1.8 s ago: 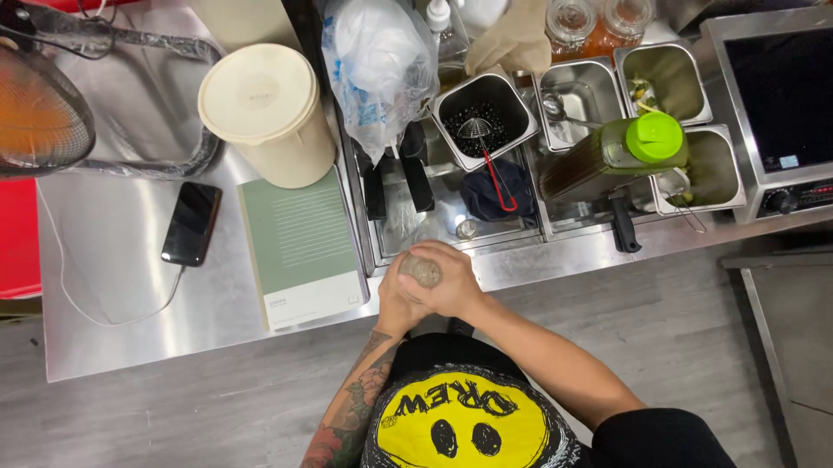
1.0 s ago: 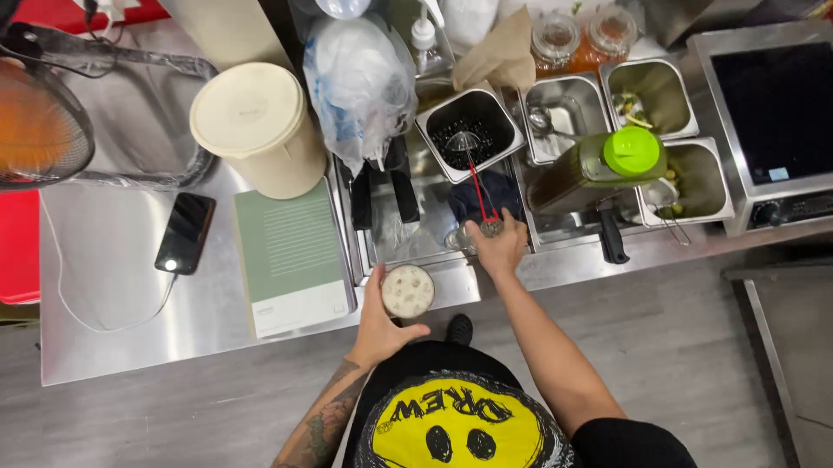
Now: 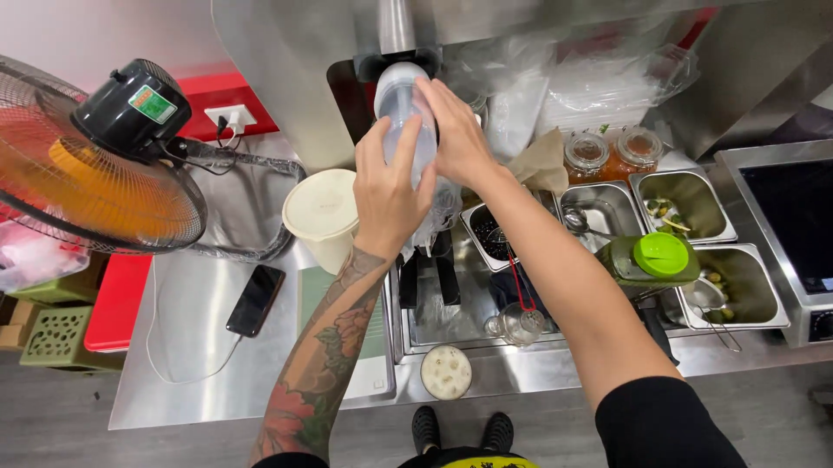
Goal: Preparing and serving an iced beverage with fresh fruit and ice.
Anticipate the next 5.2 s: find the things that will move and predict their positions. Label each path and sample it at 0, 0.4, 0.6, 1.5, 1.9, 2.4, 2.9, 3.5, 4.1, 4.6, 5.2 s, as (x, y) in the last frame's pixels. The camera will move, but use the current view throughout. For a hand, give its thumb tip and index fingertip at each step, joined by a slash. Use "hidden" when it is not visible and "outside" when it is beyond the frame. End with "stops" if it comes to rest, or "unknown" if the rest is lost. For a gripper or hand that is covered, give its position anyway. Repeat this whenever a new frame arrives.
clear shaker body: (445, 372) (445, 372) (445, 372) (445, 372) (445, 372) (454, 370) (488, 373) (520, 367) (530, 363) stops
clear plastic cup: (407, 134) (403, 137) (403, 134) (283, 171) (388, 333) (384, 396) (432, 387) (463, 373) (462, 375) (459, 377) (456, 379)
left hand: (430, 167)/(415, 117) (426, 157)/(406, 105) (427, 157)/(405, 105) (233, 239)/(161, 216) (394, 391)/(347, 334) (397, 424)/(359, 383) (426, 415)/(407, 363) (462, 395)/(447, 349) (465, 398)/(444, 351) (467, 393)/(442, 353) (464, 399)/(437, 354)
right hand: (422, 140)/(425, 76) (419, 133)/(428, 83) (418, 133)/(429, 76) (417, 177)/(459, 98) (395, 357)/(416, 274) (448, 415)/(472, 339) (472, 399)/(501, 342) (518, 390)/(526, 343) (535, 393)/(524, 347) (534, 391)/(519, 350) (530, 388)/(513, 353)

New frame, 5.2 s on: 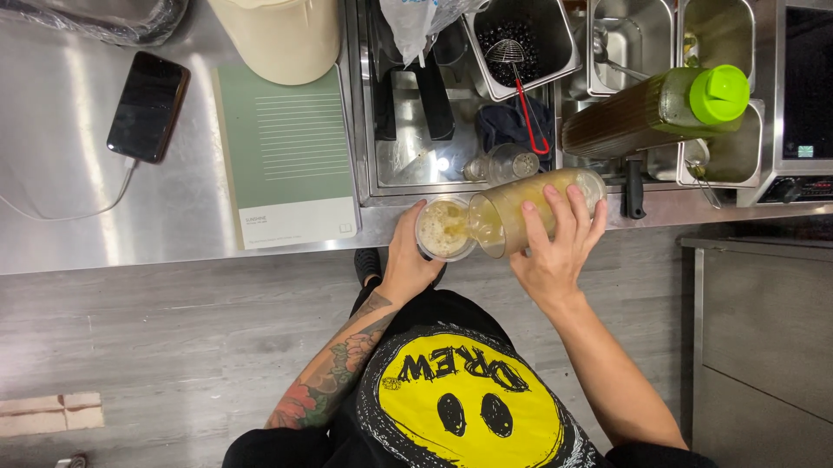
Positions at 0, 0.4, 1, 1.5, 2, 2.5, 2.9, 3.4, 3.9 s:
clear shaker body: (536, 211) (541, 209) (547, 208) (553, 206) (559, 202) (539, 199) (557, 195) (507, 186) (406, 120)
left hand: (447, 249)/(421, 201) (445, 252)/(421, 205) (443, 251)/(420, 206) (441, 253)/(417, 207) (435, 258)/(408, 211) (433, 259)/(405, 212) (430, 261)/(404, 214) (399, 248)/(372, 208) (351, 132)/(340, 110)
right hand: (526, 240)/(525, 204) (532, 235)/(523, 208) (533, 231)/(525, 209) (539, 230)/(530, 209) (541, 222)/(529, 210) (522, 218)/(503, 210) (514, 223)/(510, 217) (488, 209)/(527, 157) (413, 150)/(409, 75)

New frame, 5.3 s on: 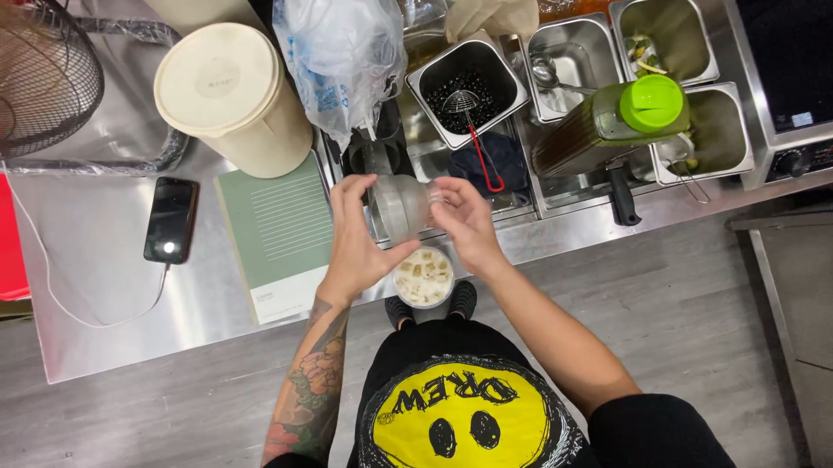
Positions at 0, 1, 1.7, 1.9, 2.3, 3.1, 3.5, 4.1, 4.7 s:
clear shaker strainer top: (401, 208) (373, 173) stops
small clear shaker cap: (439, 199) (379, 175) (375, 170) stops
clear plastic cup: (423, 276) (423, 276) (409, 283) (407, 282) (421, 282) (421, 282) (421, 282) (421, 282) (426, 277)
clear plastic cup lid: hidden hidden hidden hidden hidden hidden hidden (420, 190) (425, 276)
plastic bag of lids with blue print: (338, 60) (338, 60) (338, 60) (338, 60) (338, 60) (322, 24) (324, 26) (338, 56) (338, 56)
left hand: (416, 245)/(372, 176) (382, 221)/(335, 184) (423, 305)/(397, 274) (423, 301)/(391, 278) (363, 258)/(342, 250) (319, 103)/(299, 70) (311, 92)/(279, 32) (422, 254)/(358, 175) (445, 303)/(394, 263)
right hand: (435, 205)/(438, 181) (387, 200)/(395, 183) (523, 297)/(528, 267) (491, 184)/(490, 162) (382, 75)/(343, 45) (359, 73)/(355, 61) (354, 82)/(351, 65) (469, 162)/(468, 162) (449, 252)/(439, 246)

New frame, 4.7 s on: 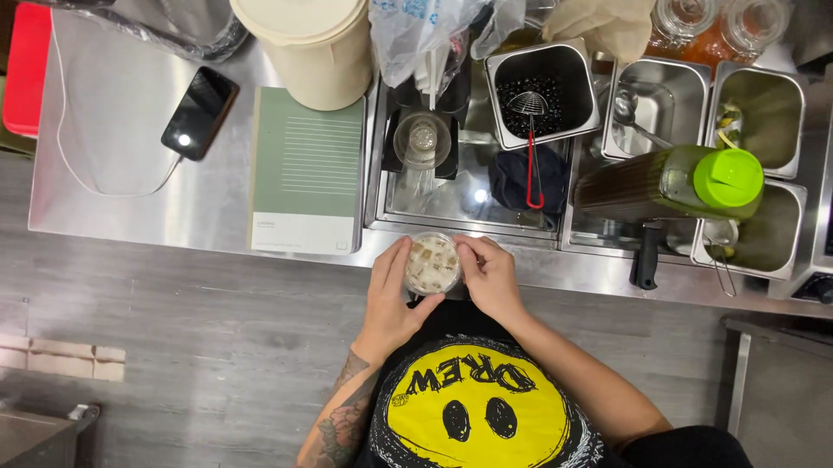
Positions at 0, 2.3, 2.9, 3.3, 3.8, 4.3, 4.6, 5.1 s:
clear plastic cup: (431, 264) (435, 251) (435, 251) (435, 251) (435, 251) (435, 251) (438, 243) (447, 283)
clear plastic cup lid: (431, 263) (435, 252) (435, 252) (435, 252) (435, 252) (435, 252) (438, 245) (463, 280)
clear plastic carrier bag: hidden hidden outside outside (486, 330) (392, 319) (369, 309) (376, 306)
left hand: (440, 296)/(407, 239) (543, 286)/(513, 274) (722, 276)/(709, 262) outside (455, 335)/(469, 327) (400, 331)/(407, 331) (383, 337)/(389, 335) (378, 333)/(388, 331)
right hand: (462, 248)/(454, 239) (745, 27)/(758, 27) outside outside (507, 276)/(502, 273) (444, 294)/(459, 239) (430, 271)/(446, 227) (441, 316)/(481, 253)

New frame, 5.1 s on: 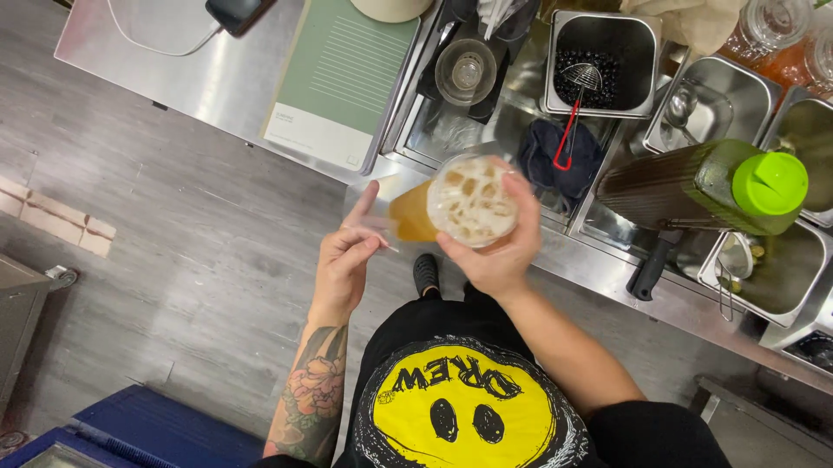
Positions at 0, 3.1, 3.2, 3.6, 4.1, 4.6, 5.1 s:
clear plastic cup: (456, 204) (431, 186) (433, 188) (426, 193) (426, 193) (203, 241) outside
clear plastic cup lid: (474, 200) (428, 186) (431, 187) (426, 191) (426, 191) (199, 239) outside
clear plastic carrier bag: (377, 214) (387, 195) (397, 201) (404, 223) (420, 197) (193, 226) outside
wrapped drinking straw: hidden hidden outside (477, 271) (459, 223) (224, 248) outside
left hand: (371, 242)/(381, 242) (357, 214)/(359, 210) (371, 222)/(370, 216) (398, 234)/(395, 231) (419, 200)/(421, 199) (174, 215)/(187, 217) outside

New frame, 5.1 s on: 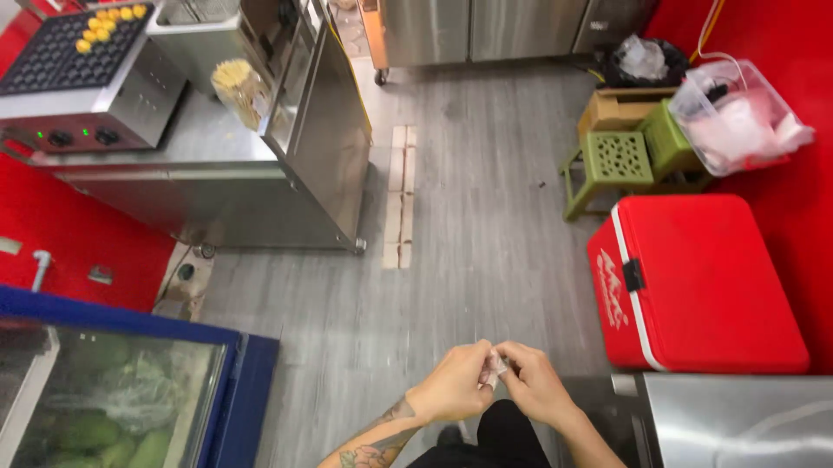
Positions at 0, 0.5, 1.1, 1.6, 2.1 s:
clear plastic cup: (536, 354) (447, 69) outside outside outside
clear plastic cup lid: (536, 352) (447, 67) outside outside outside
clear plastic carrier bag: (495, 368) (444, 63) outside outside outside
wrapped drinking straw: (526, 384) (429, 88) outside hidden hidden
left hand: (488, 382)/(489, 366) (437, 56)/(434, 45) outside outside outside
right hand: (497, 361)/(492, 356) (442, 60)/(446, 64) outside outside outside

